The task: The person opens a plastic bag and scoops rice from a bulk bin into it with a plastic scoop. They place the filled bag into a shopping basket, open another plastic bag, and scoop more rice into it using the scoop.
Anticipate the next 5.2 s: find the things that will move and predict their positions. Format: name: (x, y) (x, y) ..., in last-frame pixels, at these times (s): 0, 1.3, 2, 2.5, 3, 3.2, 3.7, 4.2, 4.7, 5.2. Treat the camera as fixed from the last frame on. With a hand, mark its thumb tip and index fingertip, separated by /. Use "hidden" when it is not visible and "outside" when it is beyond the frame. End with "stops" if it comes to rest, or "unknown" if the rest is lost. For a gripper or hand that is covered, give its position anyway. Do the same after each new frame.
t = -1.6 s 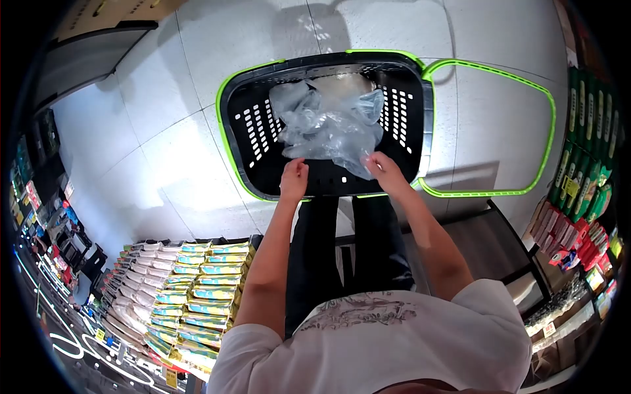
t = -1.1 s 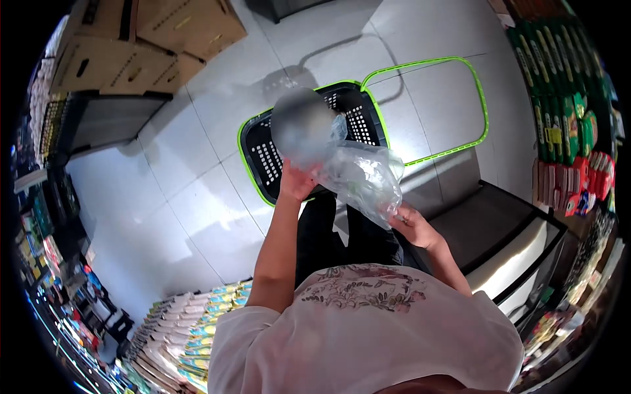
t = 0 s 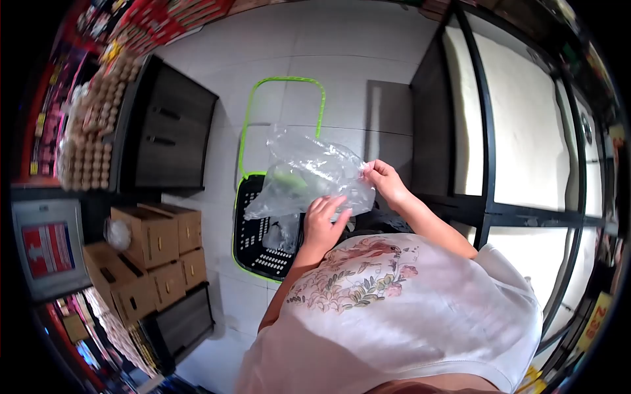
clear plastic bag: (311, 177) (436, 74) (451, 60) (455, 53) (450, 51) (449, 51) (439, 40) (390, 12) outside (553, 19)
translucent plastic scoop: hidden hidden (458, 347) (458, 347) (468, 343) (469, 345) (489, 342) (553, 227) (528, 177) (516, 197)
left hand: (352, 214)/(343, 200) (390, 48)/(395, 44) (432, 55)/(435, 40) (453, 28)/(448, 35) (452, 27)/(447, 32) (451, 30)/(448, 37) (426, 23)/(427, 29) (370, 2)/(371, 6) outside (555, 25)/(557, 29)
right hand: (365, 170)/(362, 173) (461, 111)/(464, 111) (470, 331)/(469, 343) (456, 346)/(456, 357) (464, 347)/(461, 353) (468, 344)/(464, 351) (488, 331)/(487, 338) (548, 214)/(549, 223) (527, 171)/(530, 183) (517, 183)/(516, 192)

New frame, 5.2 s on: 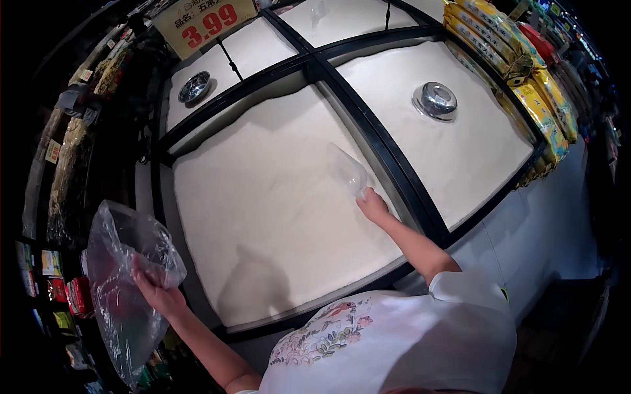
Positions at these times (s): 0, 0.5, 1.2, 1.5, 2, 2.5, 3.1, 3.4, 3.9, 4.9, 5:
clear plastic bag: (130, 281) (205, 234) (204, 258) (214, 268) (218, 278) (218, 278) (220, 280) (219, 281) (219, 279) (212, 243) (216, 242)
translucent plastic scoop: (351, 172) (357, 176) (317, 170) (299, 221) (326, 124) (267, 174) (305, 199) (322, 169) (308, 230) (304, 260) (293, 256)
left hand: (136, 275)/(135, 259) (188, 258)/(194, 251) (178, 290)/(183, 283) (189, 303)/(193, 299) (212, 318)/(212, 312) (208, 318)/(210, 313) (206, 318)/(208, 314) (205, 320)/(207, 315) (201, 316)/(203, 310) (205, 251)/(211, 251) (213, 250)/(220, 250)
right hand: (359, 200)/(366, 193) (349, 212)/(360, 204) (316, 198)/(324, 183) (318, 226)/(312, 210) (322, 150)/(330, 136) (285, 178)/(276, 164) (323, 207)/(314, 192) (330, 194)/(332, 179) (325, 247)/(322, 233) (329, 282)/(324, 279) (319, 281)/(314, 278)

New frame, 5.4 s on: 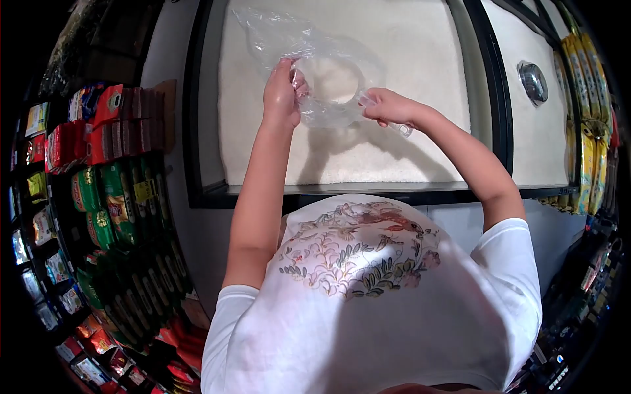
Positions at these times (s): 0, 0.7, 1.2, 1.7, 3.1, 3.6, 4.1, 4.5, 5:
clear plastic bag: (317, 71) (313, 76) (315, 87) (312, 86) (300, 89) (304, 77) (306, 83) (308, 90) (306, 94)
translucent plastic scoop: (335, 84) (414, 74) (434, 94) (402, 118) (373, 157) (354, 110) (333, 95) (417, 92) (412, 102)
left hand: (288, 61)/(300, 62) (254, 61)/(263, 62) (265, 84)/(265, 86) (251, 86)/(256, 86) (250, 79)/(255, 80) (302, 90)/(306, 90) (275, 93)/(284, 93) (266, 90)/(275, 90) (262, 100)/(268, 99)
right hand: (369, 115)/(364, 109) (438, 109)/(440, 94) (444, 129)/(448, 125) (434, 146)/(435, 139) (421, 181)/(419, 180) (394, 144)/(390, 142) (381, 109)/(377, 98) (446, 124)/(448, 113) (436, 135)/(440, 131)

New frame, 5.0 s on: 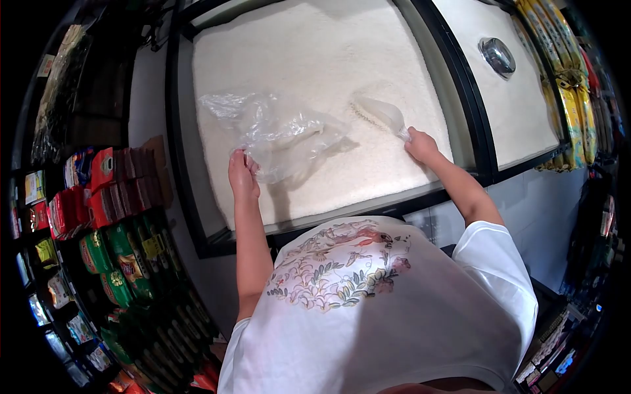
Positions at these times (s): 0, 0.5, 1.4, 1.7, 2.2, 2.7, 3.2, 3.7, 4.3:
clear plastic bag: (279, 136) (279, 136) (282, 137) (274, 132) (274, 135) (269, 139) (277, 146) (281, 146) (286, 149)
translucent plastic scoop: (383, 115) (385, 151) (356, 183) (334, 154) (291, 145) (356, 122) (417, 101) (409, 145) (374, 179)
left hand: (240, 151)/(246, 149) (236, 155)/(243, 155) (238, 155)/(245, 156) (251, 154)/(259, 152) (254, 146)/(262, 148) (233, 149)/(239, 150) (228, 156)/(234, 159) stops
right hand: (413, 141)/(415, 136) (423, 162)/(421, 155) (406, 191)/(403, 190) (389, 177)/(385, 175) (322, 139)/(324, 140) (405, 126)/(399, 115) (439, 132)/(442, 129) (446, 165)/(446, 157) (422, 187)/(423, 184)

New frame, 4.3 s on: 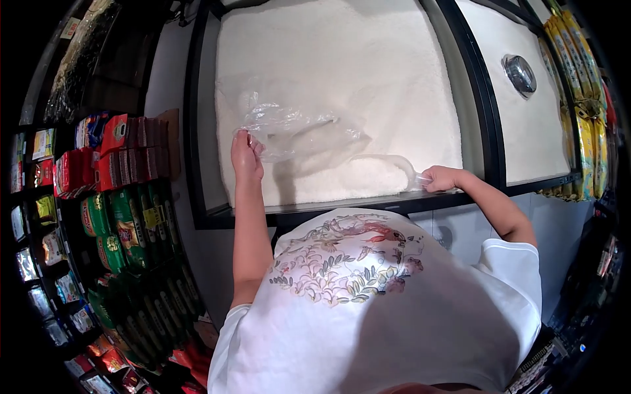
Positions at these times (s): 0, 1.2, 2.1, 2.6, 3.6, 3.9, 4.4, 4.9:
clear plastic bag: (299, 131) (287, 118) (296, 112) (268, 101) (332, 115) (315, 137) (336, 120) (340, 123)
translucent plastic scoop: (383, 174) (334, 123) (454, 104) (454, 104) (454, 104) (454, 104) (454, 104) (425, 104)
left hand: (244, 130)/(249, 134) (262, 128)/(269, 126) (269, 128)/(270, 130) (186, 123)/(197, 120) (242, 105)/(245, 115) (319, 129)/(318, 138) (248, 123)/(256, 127) (260, 131)/(265, 136)
right hand: (429, 190)/(430, 188) (403, 138)/(392, 123) (339, 129)/(352, 114) (341, 61)/(338, 78) (370, 144)/(385, 95) (313, 160)/(309, 120) (420, 109)/(423, 100) (413, 138)/(422, 136)

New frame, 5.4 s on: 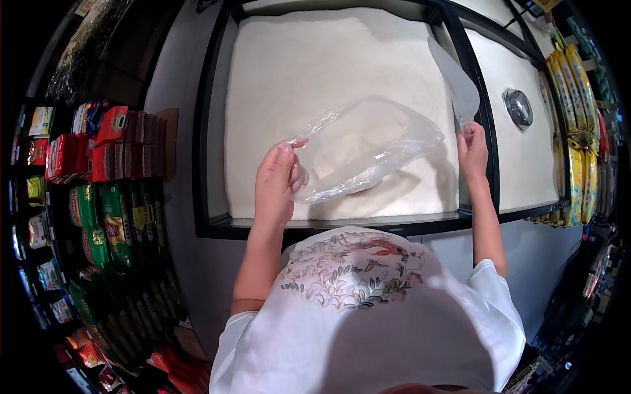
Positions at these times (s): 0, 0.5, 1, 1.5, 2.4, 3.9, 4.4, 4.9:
clear plastic bag: (365, 151) (341, 154) (345, 157) (342, 147) (338, 173) (340, 166) (339, 174) (345, 179)
translucent plastic scoop: (458, 87) (370, 160) (352, 157) (342, 149) (345, 174) (408, 145) (341, 176) (348, 180)
left hand: (287, 146)/(304, 145) (276, 141)/(291, 128) (319, 146)/(330, 138) (299, 136)/(311, 129) (286, 152)/(300, 148) (281, 145)/(295, 140) (315, 161)/(327, 152) (308, 159)/(321, 151)
right hand: (461, 137)/(467, 131) (422, 177)/(427, 165) (383, 157)/(391, 152) (360, 154)/(365, 151) (359, 192)/(366, 198) (426, 175)/(428, 159) (360, 176)/(358, 168) (377, 193)/(378, 186)

